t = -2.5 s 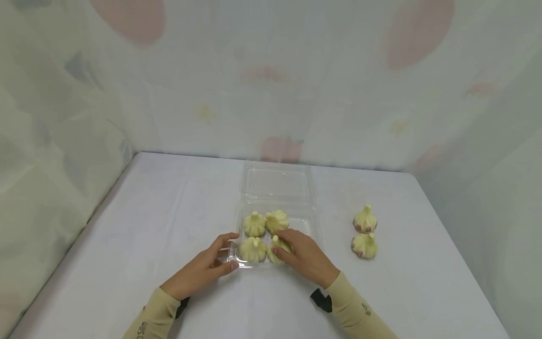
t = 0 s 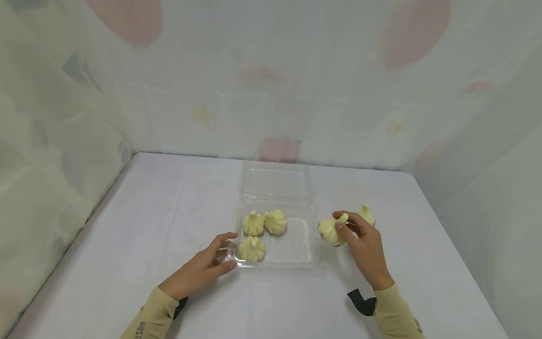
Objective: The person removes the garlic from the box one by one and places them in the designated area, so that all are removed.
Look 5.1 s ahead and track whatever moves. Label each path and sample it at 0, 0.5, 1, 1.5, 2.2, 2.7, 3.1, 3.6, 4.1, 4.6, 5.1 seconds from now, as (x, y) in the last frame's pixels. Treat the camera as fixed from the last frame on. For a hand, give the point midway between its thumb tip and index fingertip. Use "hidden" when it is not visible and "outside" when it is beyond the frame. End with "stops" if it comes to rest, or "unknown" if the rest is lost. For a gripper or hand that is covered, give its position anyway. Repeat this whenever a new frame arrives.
garlic bulb: (332, 231) (351, 237) (364, 242) (369, 251) (368, 262) stops
right hand: (330, 220) (352, 227) (364, 231) (370, 240) (366, 250) stops

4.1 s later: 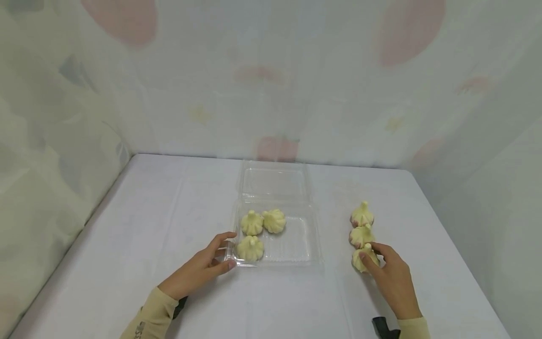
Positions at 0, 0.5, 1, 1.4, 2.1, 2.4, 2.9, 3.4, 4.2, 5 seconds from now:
right hand: (361, 249) (361, 249) (362, 249) (362, 249) (362, 248) (362, 245) (361, 240) (352, 224) (324, 206) (294, 200)

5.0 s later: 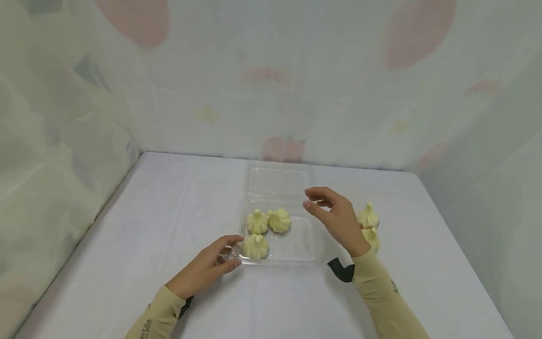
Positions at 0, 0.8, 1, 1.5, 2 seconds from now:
right hand: (299, 199) (281, 200) (280, 200) (273, 200) (261, 209)

